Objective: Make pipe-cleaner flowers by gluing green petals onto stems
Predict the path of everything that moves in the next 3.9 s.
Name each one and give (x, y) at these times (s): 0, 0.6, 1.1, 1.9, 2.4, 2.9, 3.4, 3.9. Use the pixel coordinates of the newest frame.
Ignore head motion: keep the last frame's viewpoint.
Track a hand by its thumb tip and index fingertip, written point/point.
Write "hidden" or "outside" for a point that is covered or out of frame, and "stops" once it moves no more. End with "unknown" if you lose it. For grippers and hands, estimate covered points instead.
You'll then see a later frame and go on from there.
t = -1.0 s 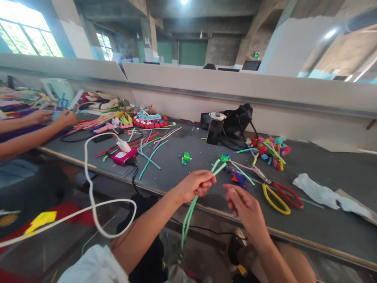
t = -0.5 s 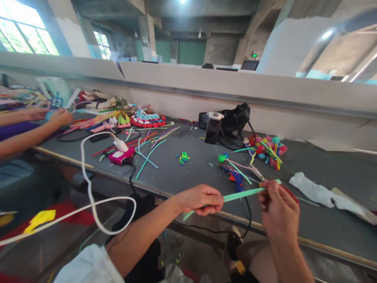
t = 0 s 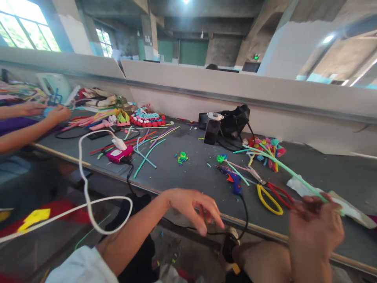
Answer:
light green pipe cleaner bunch: (290, 171) (209, 184) (251, 181) (198, 187) (204, 212) (221, 193) stops
left hand: (203, 232)/(219, 222) (196, 163)/(201, 166) (147, 145)/(147, 147) (177, 157)/(181, 156) (216, 187)/(214, 196) (220, 194)/(214, 205) (219, 197)/(211, 206) (220, 198)/(212, 207)
right hand: (333, 200)/(319, 200) (229, 206)/(223, 201) (286, 194)/(279, 192) (222, 204)/(216, 200) (219, 197)/(217, 198) (220, 196)/(221, 199) (223, 195)/(222, 198) (225, 194)/(223, 197)

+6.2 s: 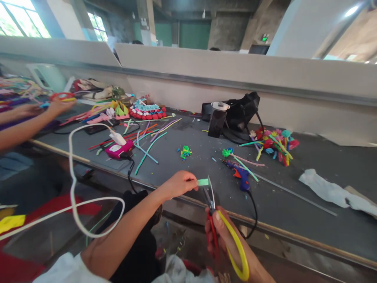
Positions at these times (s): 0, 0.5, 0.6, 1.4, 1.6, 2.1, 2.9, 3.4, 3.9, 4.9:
light green pipe cleaner bunch: (200, 182) (203, 184) (203, 185) (196, 179) (196, 179) (196, 179) (199, 186) (194, 208) (206, 201) (203, 185)
scissors with yellow and red handles: hidden (217, 216) (217, 215) (216, 207) (215, 208) (213, 210) (219, 207) (223, 207) (226, 207) (217, 219)
left hand: (199, 183)/(197, 191) (202, 185)/(199, 193) (202, 185)/(199, 192) (199, 180)/(196, 185) (198, 180)/(195, 185) (199, 180)/(195, 185) (207, 187)/(200, 195) (214, 209)/(207, 216) (209, 201)/(201, 209) (202, 187)/(199, 193)

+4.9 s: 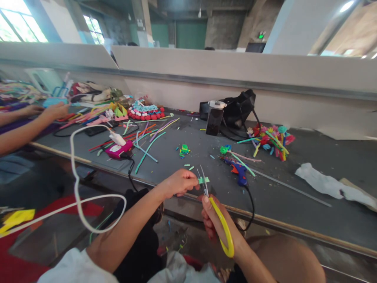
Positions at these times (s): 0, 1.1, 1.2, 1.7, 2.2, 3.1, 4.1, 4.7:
light green pipe cleaner bunch: (201, 181) (201, 184) (207, 193) (210, 197) (201, 175) (203, 181) (204, 186) (213, 199)
scissors with yellow and red handles: (213, 211) (220, 200) (223, 198) (231, 198) (216, 215) (215, 210) (221, 199) (230, 199)
left hand: (200, 182)/(197, 189) (205, 185)/(200, 192) (210, 193)/(204, 201) (214, 199)/(207, 207) (201, 176)/(197, 184) (201, 183)/(200, 188) (209, 188)/(202, 195) (216, 201)/(208, 208)
right hand: (204, 197)/(201, 206) (209, 188)/(208, 189) (211, 188)/(211, 186) (215, 190)/(218, 184) (207, 200)/(202, 202) (205, 196)/(205, 207) (209, 188)/(209, 191) (217, 191)/(220, 185)

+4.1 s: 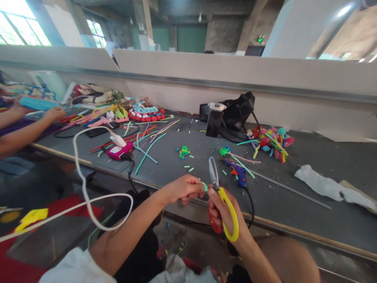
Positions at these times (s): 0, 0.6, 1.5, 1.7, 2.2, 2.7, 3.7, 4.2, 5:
light green pipe cleaner bunch: (204, 188) (213, 201) (205, 183) (207, 184) (206, 183) (206, 181) (206, 193) (206, 199) (211, 206)
scissors with yellow and red handles: (220, 200) (230, 201) (217, 219) (217, 218) (217, 217) (216, 212) (223, 201) (221, 205) (223, 209)
left hand: (208, 189)/(202, 197) (216, 202)/(208, 209) (205, 184)/(201, 191) (206, 186)/(203, 192) (205, 187)/(202, 191) (204, 184)/(201, 189) (213, 196)/(206, 202) (217, 203)/(206, 211) (216, 209)/(207, 217)
right hand: (209, 189)/(208, 193) (217, 192)/(220, 187) (207, 205)/(203, 209) (208, 204)/(204, 211) (206, 204)/(206, 215) (205, 199)/(206, 208) (209, 190)/(209, 190) (207, 196)/(208, 193) (210, 204)/(208, 199)

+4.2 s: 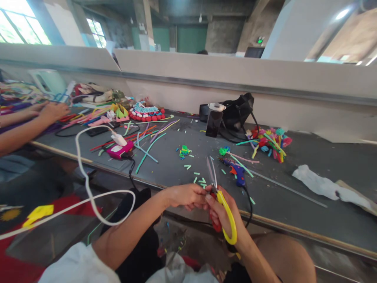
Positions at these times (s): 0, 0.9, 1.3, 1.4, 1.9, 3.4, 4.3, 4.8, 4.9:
light green pipe cleaner bunch: (206, 197) (210, 203) (211, 200) (211, 200) (213, 196) (206, 181) (200, 181) stops
scissors with yellow and red handles: (220, 203) (222, 207) (227, 202) (228, 201) (230, 198) (217, 211) (216, 205) (224, 202) (227, 201)
left hand: (216, 200)/(206, 208) (216, 207)/(206, 214) (214, 203)/(206, 210) (214, 201)/(206, 209) (215, 195)/(205, 204) (208, 182)/(200, 187) (205, 178)/(200, 182) (209, 181)/(203, 186) (209, 183)/(204, 187)
right hand: (207, 194)/(207, 191) (210, 201)/(207, 197) (216, 199)/(213, 190) (216, 197)/(215, 188) (218, 193)/(217, 186) (205, 199)/(208, 208) (201, 193)/(209, 203) (212, 192)/(211, 192) (215, 191)/(213, 189)

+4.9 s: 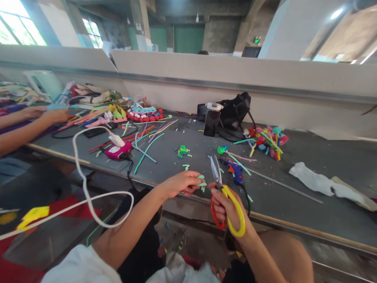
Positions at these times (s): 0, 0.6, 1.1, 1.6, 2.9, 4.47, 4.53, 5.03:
light green pipe cleaner bunch: (201, 178) (210, 184) (211, 186) (210, 187) (218, 191) (204, 178) (201, 173) (208, 181)
scissors with yellow and red handles: (224, 199) (226, 199) (229, 201) (230, 202) (243, 200) (232, 204) (229, 207) (215, 215)
left hand: (207, 182)/(202, 186) (211, 187)/(213, 190) (211, 190)/(213, 192) (215, 190)/(210, 197) (211, 195)/(214, 199) (202, 180)/(199, 186) (199, 174)/(197, 181) (204, 183)/(204, 188)
right hand: (213, 189)/(211, 188) (215, 188)/(215, 185) (216, 193)/(217, 186) (218, 193)/(220, 187) (232, 190)/(234, 183) (219, 198)/(218, 189) (218, 199)/(215, 191) (205, 204)/(201, 202)

